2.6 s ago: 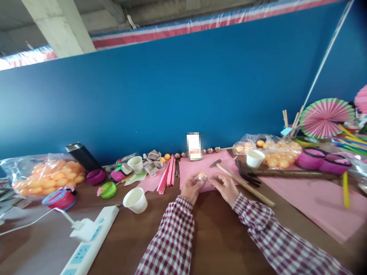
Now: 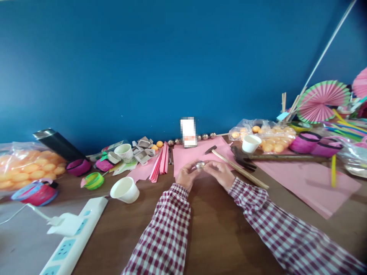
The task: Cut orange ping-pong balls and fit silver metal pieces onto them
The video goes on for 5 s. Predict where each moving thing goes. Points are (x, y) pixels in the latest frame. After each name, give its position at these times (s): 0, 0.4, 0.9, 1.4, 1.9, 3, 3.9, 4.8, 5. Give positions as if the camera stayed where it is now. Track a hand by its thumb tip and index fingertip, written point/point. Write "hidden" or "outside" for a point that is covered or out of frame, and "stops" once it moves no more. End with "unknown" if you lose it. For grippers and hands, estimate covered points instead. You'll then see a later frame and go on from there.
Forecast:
right hand: (205, 167)/(204, 170) (205, 167)/(204, 170) (205, 168)/(204, 170) (205, 168)/(205, 167) (205, 168)/(202, 163) stops

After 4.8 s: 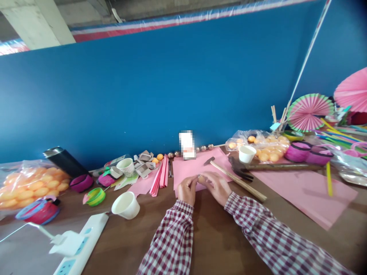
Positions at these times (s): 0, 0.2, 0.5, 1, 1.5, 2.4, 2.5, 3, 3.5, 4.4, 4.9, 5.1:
orange ping-pong ball with silver metal pieces: (201, 180) (201, 179) (201, 179) (202, 177) (200, 180) (193, 177) (193, 177) (185, 177) stops
small hammer with light wooden handle: (227, 173) (227, 173) (227, 173) (227, 173) (227, 173) (227, 173) (227, 174) (224, 171) (213, 174) (207, 179) stops
left hand: (197, 179)/(199, 176) (198, 179)/(200, 176) (197, 179)/(198, 172) (201, 180)/(199, 171) (196, 177)/(199, 173) (194, 179)/(190, 169) (194, 179)/(189, 169) (190, 178)/(183, 171) (187, 178)/(181, 171) stops
right hand: (204, 181)/(199, 174) (203, 181)/(199, 175) (203, 181)/(200, 174) (204, 179)/(202, 172) (203, 182)/(199, 175) (225, 175)/(220, 166) (228, 175)/(223, 169) (231, 173)/(225, 168) (217, 176)/(215, 173) (213, 182)/(205, 173) stops

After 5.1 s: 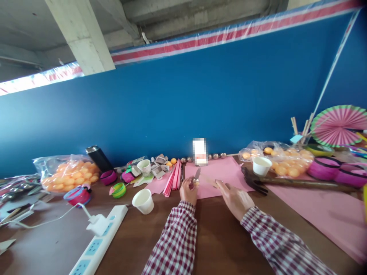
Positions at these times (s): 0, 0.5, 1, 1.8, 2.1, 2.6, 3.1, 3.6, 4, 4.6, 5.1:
left hand: (197, 186)/(195, 176) (199, 182)/(195, 176) (197, 180)/(192, 175) (195, 177)/(192, 173) stops

